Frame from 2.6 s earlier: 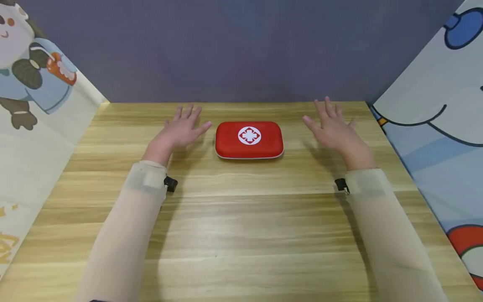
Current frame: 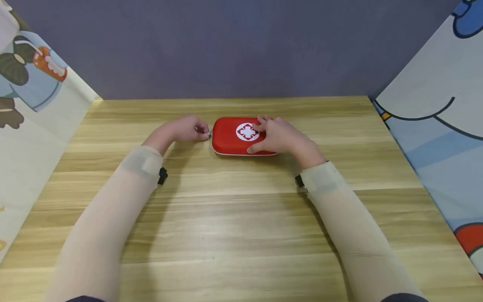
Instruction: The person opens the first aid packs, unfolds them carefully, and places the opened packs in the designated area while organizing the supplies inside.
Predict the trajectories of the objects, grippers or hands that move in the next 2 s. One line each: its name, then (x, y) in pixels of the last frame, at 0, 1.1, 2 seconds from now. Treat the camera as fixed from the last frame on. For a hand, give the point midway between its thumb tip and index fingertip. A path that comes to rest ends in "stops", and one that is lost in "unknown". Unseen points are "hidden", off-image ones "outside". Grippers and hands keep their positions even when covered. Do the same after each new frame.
left hand: (207, 138) (203, 163) (211, 150)

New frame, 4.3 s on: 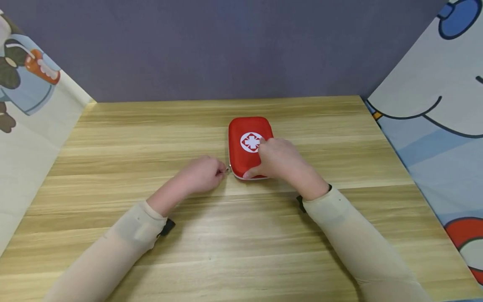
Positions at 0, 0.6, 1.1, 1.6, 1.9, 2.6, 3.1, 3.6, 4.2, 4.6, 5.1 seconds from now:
red zippered first aid case: (251, 148) (252, 148) (252, 148) (252, 149) (255, 150) (252, 154) (251, 154) (252, 154) (252, 156) stops
left hand: (223, 179) (223, 184) (225, 189) (230, 193) (235, 196) (204, 174) (204, 177) (204, 181) (208, 188) (215, 193) (220, 197)
right hand: (257, 171) (256, 171) (257, 172) (251, 174) (242, 172) (257, 164) stops

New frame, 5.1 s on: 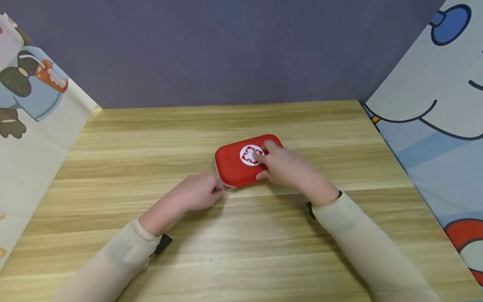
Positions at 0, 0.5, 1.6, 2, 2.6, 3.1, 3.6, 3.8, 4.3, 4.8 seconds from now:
red zippered first aid case: (250, 160) (246, 156) (246, 149) (245, 146) (249, 152) (246, 156) stops
left hand: (222, 200) (225, 166) (231, 161) (239, 158) (219, 166) (209, 167) stops
right hand: (257, 168) (267, 153) (249, 163) (251, 149) (281, 144) (287, 162) (286, 168) (281, 163) (234, 148) (225, 151)

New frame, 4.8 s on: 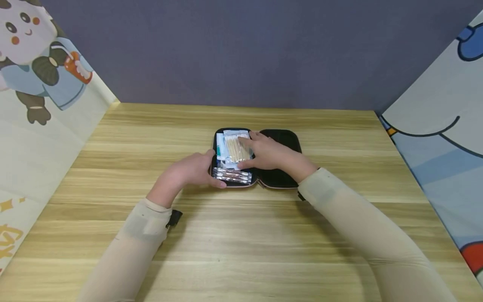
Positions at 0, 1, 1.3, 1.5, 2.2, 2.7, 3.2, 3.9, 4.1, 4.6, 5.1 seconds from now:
cotton swab packet: (238, 148) (241, 150) (241, 148) (244, 146) (274, 137) (294, 141) (300, 148) (282, 159) (282, 159) (284, 154) (292, 149)
right hand: (239, 152) (245, 153) (246, 146) (249, 143) (282, 133) (302, 137) (306, 143) (282, 155) (286, 154) (289, 152) (295, 147)

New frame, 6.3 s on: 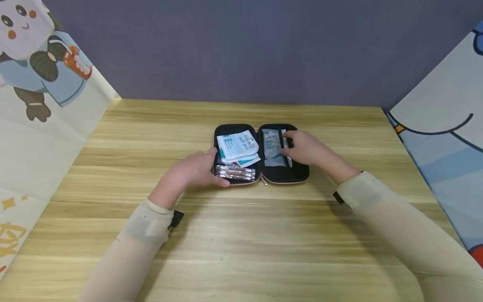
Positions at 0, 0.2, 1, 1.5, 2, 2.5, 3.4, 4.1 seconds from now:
small white and teal sachet: (246, 160) (246, 160) (244, 158) (254, 139) (304, 132) (297, 145) (294, 143) (285, 149)
right hand: (283, 142) (271, 142) (255, 160) (272, 135) (312, 119) (304, 133) (299, 130) (290, 139)

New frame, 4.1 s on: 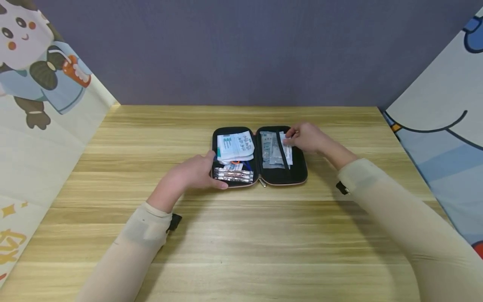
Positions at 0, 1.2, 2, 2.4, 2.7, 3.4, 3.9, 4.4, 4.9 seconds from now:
large white dressing packet: (235, 146) (235, 146) (235, 146) (235, 146) (235, 146) (234, 146) (235, 149) (238, 143) (289, 116)
right hand: (287, 140) (283, 140) (285, 137) (277, 129) (252, 142) (244, 158) (241, 158) (249, 140) (299, 107)

